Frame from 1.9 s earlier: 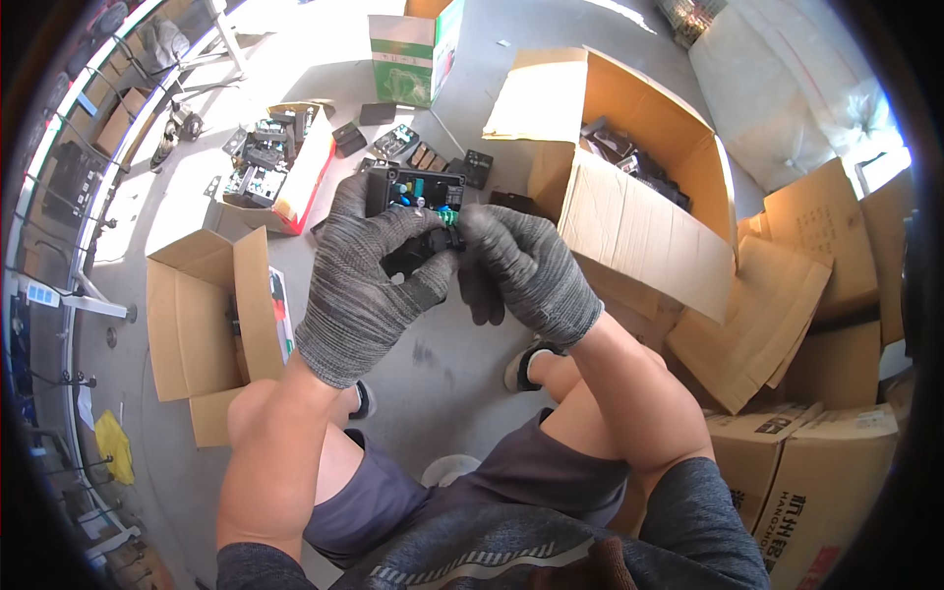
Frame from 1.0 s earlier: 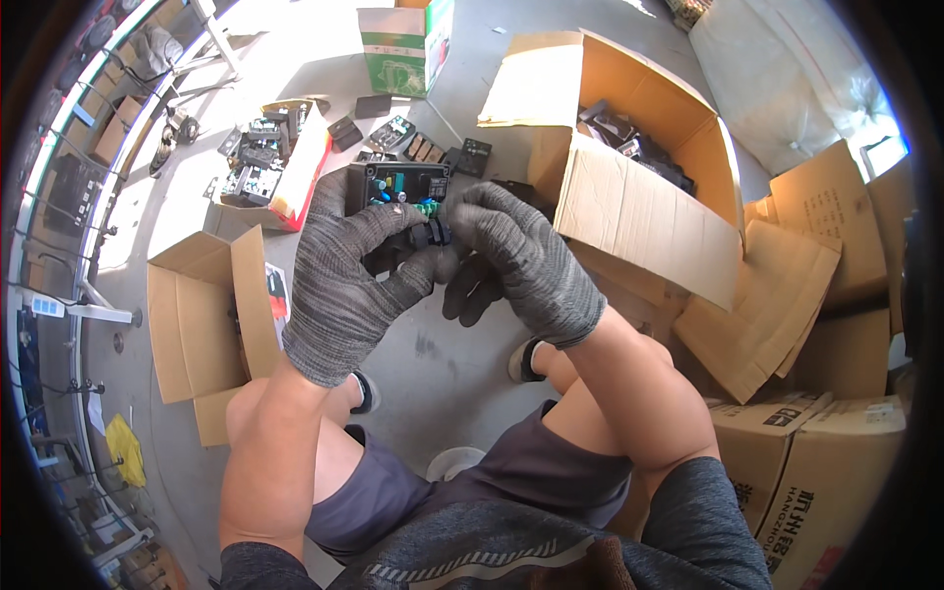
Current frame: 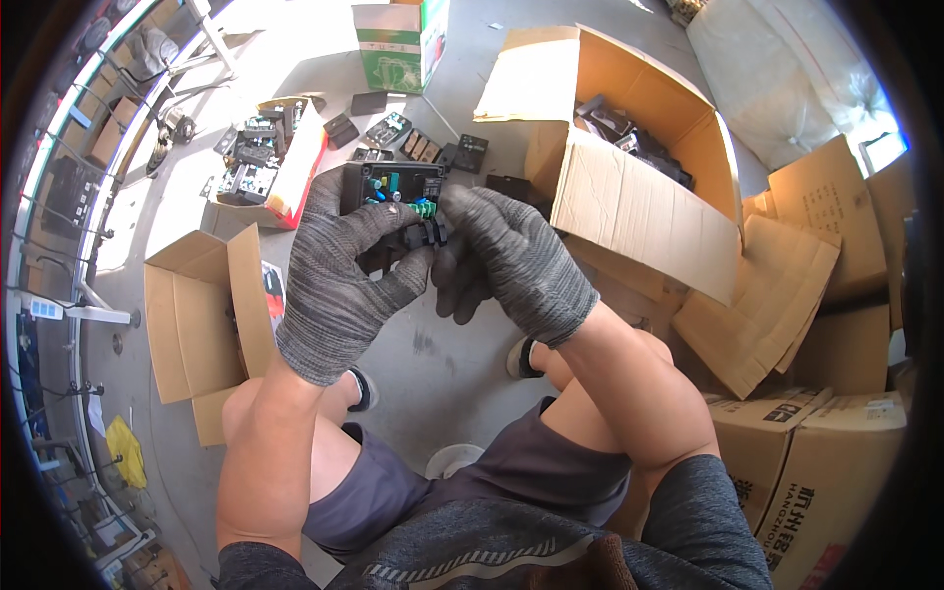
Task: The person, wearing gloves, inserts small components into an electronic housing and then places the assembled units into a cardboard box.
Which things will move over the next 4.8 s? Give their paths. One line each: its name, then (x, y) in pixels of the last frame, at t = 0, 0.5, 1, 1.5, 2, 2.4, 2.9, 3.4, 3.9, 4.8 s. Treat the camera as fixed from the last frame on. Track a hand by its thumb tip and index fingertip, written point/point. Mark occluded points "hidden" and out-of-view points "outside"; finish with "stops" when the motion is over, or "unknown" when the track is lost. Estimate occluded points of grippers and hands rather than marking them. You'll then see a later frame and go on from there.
black electronic housing with circuit board: (394, 215) (396, 219) (391, 220) (387, 239) (385, 236) (388, 242) (397, 246) (365, 242) (355, 243) (364, 249)
black plastic cable gland: (420, 235) (423, 238) (416, 236) (400, 218) (406, 218) (402, 220) (402, 220) (449, 231) (434, 240) (426, 241)
left hand: (429, 254)/(419, 206) (425, 255)/(423, 205) (418, 252)/(414, 208) (404, 237)/(393, 210) (410, 235)/(394, 205) (408, 238)/(395, 208) (416, 248)/(401, 209) (388, 226)/(324, 142) (379, 226)/(325, 173) (396, 240)/(334, 161)
right hand: (453, 222)/(438, 230) (444, 228)/(439, 219) (440, 220)/(434, 240) (458, 231)/(452, 192) (431, 229)/(440, 221) (420, 243)/(433, 219) (425, 229)/(418, 204) (464, 221)/(466, 219) (442, 242)/(428, 215) (432, 260)/(427, 223)

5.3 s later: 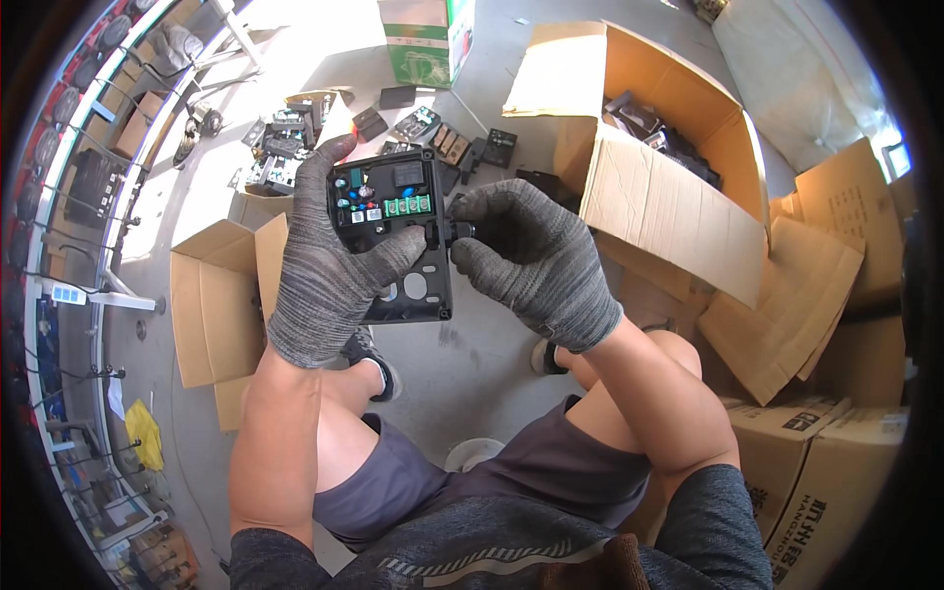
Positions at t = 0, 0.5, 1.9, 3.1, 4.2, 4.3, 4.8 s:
black electronic housing with circuit board: (389, 237) (400, 245) (398, 246) (426, 259) (458, 239) (460, 235) (420, 276)
black plastic cable gland: (460, 230) (464, 244) (471, 247) hidden (515, 232) (527, 228) (464, 233)
left hand: (426, 229)/(357, 137) (447, 240)/(376, 141) (444, 242)/(374, 150) (453, 285)/(397, 179) (477, 237)/(430, 157) (450, 222)/(414, 137) (404, 270)/(370, 199)
right hand: (459, 252)/(457, 204) (463, 247)/(463, 224) (478, 247)/(477, 207) (477, 253)/(471, 279) (523, 239)/(516, 230) (529, 214)/(521, 195) (499, 224)/(503, 187)

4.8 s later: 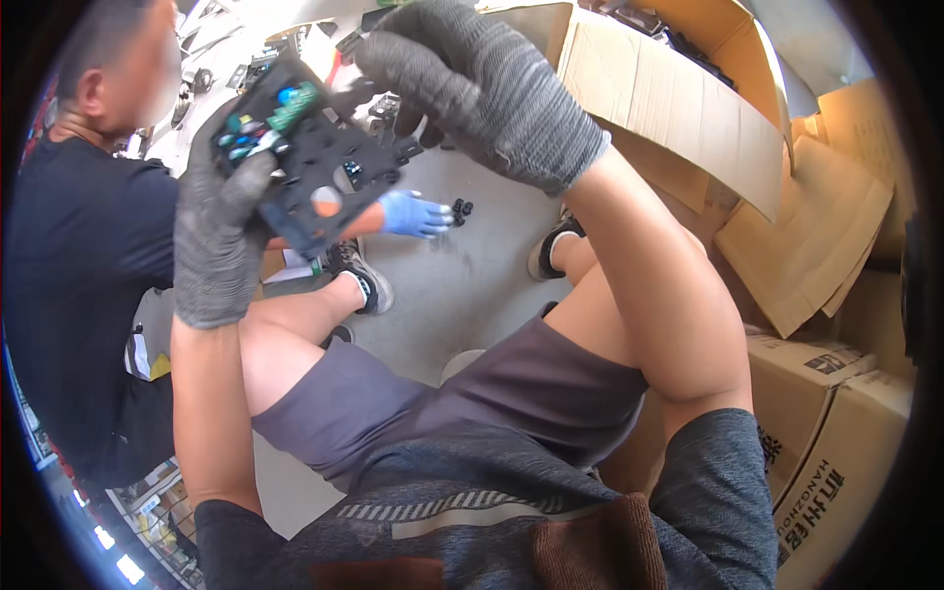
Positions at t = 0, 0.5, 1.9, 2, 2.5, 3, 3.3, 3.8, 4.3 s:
black electronic housing with circuit board: (305, 155) (178, 289) hidden hidden hidden hidden hidden hidden hidden
black plastic cable gland: (351, 99) (191, 253) hidden hidden hidden hidden hidden hidden hidden
black electronic housing with circuit board: hidden (379, 150) (379, 150) (379, 150) (378, 155) (380, 153) (400, 108) (335, 88) (347, 172)
black plastic cable gland: (462, 211) (462, 211) (458, 216) (459, 210) (625, 175) (611, 260) (593, 225) (477, 55) (349, 110)
left hand: (261, 146)/(257, 92) (158, 285)/(163, 276) (222, 233)/(222, 218) (230, 217)/(231, 201) (358, 172)/(362, 138) (363, 162)/(362, 139) (388, 118)/(389, 101) (338, 87)/(334, 36) (343, 126)/(357, 87)
right hand: (360, 71)/(394, 43) (431, 146)/(430, 115) (451, 220)/(459, 212) (455, 212)/(463, 207) (622, 187)/(610, 169) (610, 261)/(613, 248) (626, 260)/(628, 248) (491, 72)/(479, 26) (347, 125)/(312, 87)

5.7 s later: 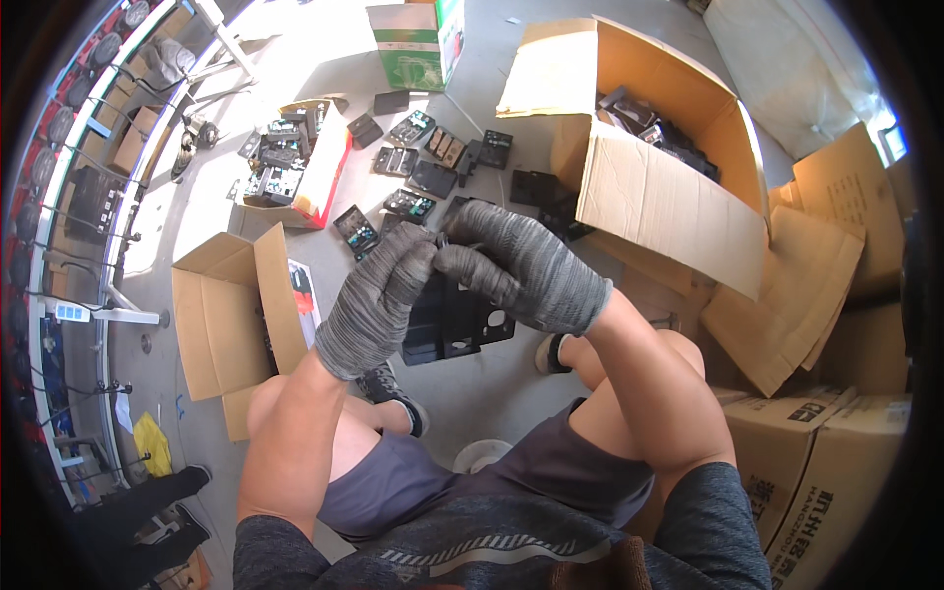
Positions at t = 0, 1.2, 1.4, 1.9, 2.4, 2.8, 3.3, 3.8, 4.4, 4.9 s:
black electronic housing with circuit board: (450, 313) (454, 320) (455, 322) (455, 325) (454, 328) (456, 314) (435, 259) (426, 256) (427, 266) (424, 289)
black plastic cable gland: (441, 242) (447, 256) (445, 249) (448, 256) (442, 254) (434, 245) (374, 197) (359, 200) (362, 190) (379, 202)
left hand: (426, 261)/(430, 236) (421, 286)/(441, 249) (414, 285)/(443, 254) (433, 278)/(441, 236) (425, 280)/(443, 247) (424, 266)/(428, 238) (368, 204)/(391, 201) (360, 206)/(370, 197) (366, 200)/(364, 190) (386, 210)/(385, 200)
right hand: (450, 279)/(438, 222) (451, 267)/(445, 230) (454, 273)/(448, 241) (450, 269)/(449, 239) (452, 249)/(444, 242) (481, 214)/(485, 199) (465, 248)/(477, 233) (422, 333)/(400, 316) (450, 258)/(464, 249) (466, 228)/(480, 223)

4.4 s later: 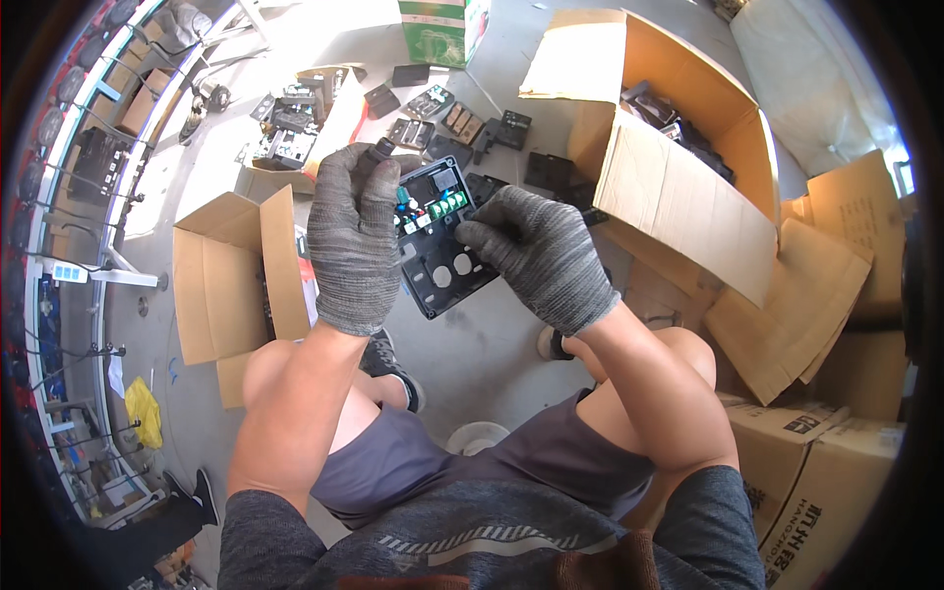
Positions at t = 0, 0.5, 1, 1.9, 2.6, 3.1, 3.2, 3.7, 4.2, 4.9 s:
black electronic housing with circuit board: (443, 236) (438, 259) (450, 290) (420, 234) (406, 224) (422, 234) (423, 234) (433, 243) stops
black plastic cable gland: (382, 150) (400, 164) (438, 196) (471, 232) (493, 202) (483, 220) (485, 222) (489, 233) (494, 245) (490, 242)
left hand: (387, 160)/(384, 151) (407, 173)/(405, 163) (440, 208)/(438, 185) (424, 215)/(403, 158) (437, 211)/(389, 152) (459, 232)/(405, 154) (462, 235)/(403, 154) (464, 250)/(408, 160) (470, 254)/(415, 162) (471, 247)/(411, 157)
right hand: (469, 228)/(483, 221) (488, 198)/(501, 196) (454, 206)/(454, 187) (475, 240)/(460, 238) (506, 200)/(503, 196) (483, 235)/(478, 193) (483, 236)/(481, 196) (485, 222)/(478, 219) (488, 260)/(497, 223) (490, 251)/(487, 216)

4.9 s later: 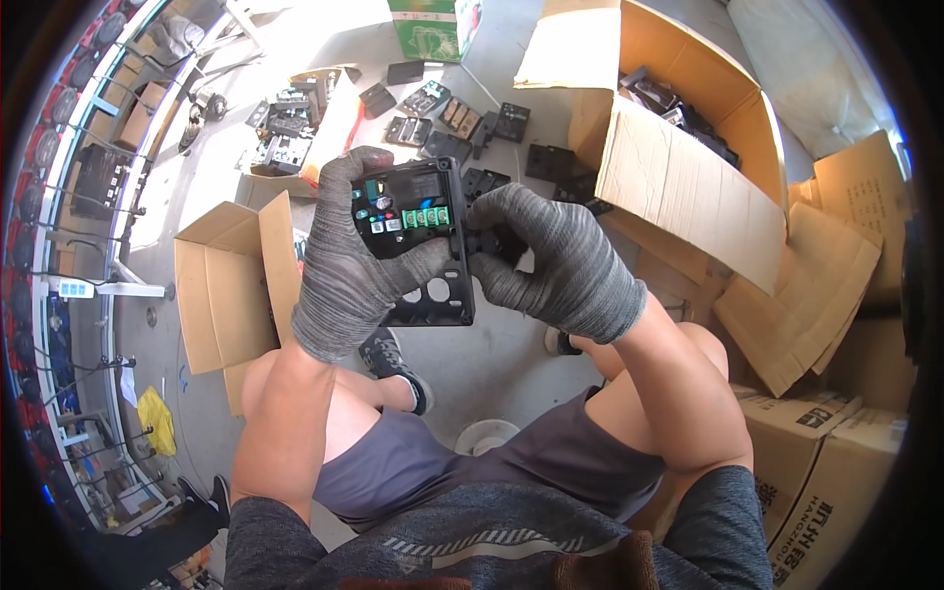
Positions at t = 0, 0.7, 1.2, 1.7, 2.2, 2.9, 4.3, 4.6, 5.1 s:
black electronic housing with circuit board: (415, 243) (413, 242) (412, 242) (411, 246) (411, 251) (411, 254) (445, 283) (235, 274) hidden
left hand: (458, 248)/(393, 158) (455, 247)/(393, 158) (461, 258)/(388, 156) (460, 263)/(385, 155) (460, 266)/(385, 157) (463, 273)/(390, 163) (467, 302)/(432, 211) (243, 264)/(225, 233) (331, 244)/(335, 212)
right hand: (478, 252)/(473, 215) (475, 256)/(475, 219) (477, 256)/(483, 215) (475, 262)/(481, 230) (474, 256)/(481, 242) (466, 276)/(476, 228) (478, 273)/(482, 296) (534, 186)/(547, 144) (767, 145)/(747, 142)

